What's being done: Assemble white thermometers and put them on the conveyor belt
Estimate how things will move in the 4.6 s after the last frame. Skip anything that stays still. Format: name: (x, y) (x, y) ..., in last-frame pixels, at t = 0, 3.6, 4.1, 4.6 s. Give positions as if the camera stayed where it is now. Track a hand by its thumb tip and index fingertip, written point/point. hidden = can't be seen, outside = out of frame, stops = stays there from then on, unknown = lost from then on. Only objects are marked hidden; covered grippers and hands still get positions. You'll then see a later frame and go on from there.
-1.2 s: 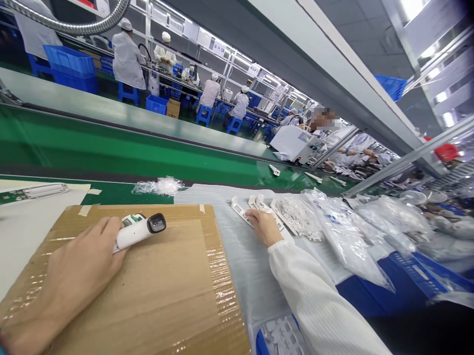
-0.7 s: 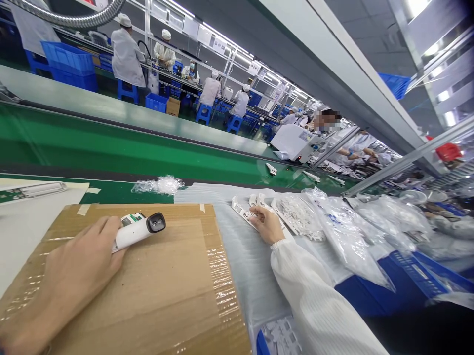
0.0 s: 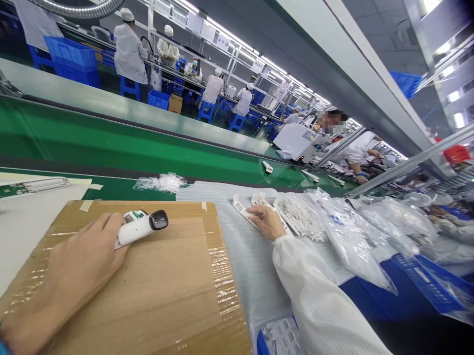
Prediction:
white thermometer with dark sensor tip: (139, 228) (242, 157) hidden hidden
right hand: (250, 215)/(246, 211) (329, 287)/(321, 283) outside (327, 243)/(318, 242)

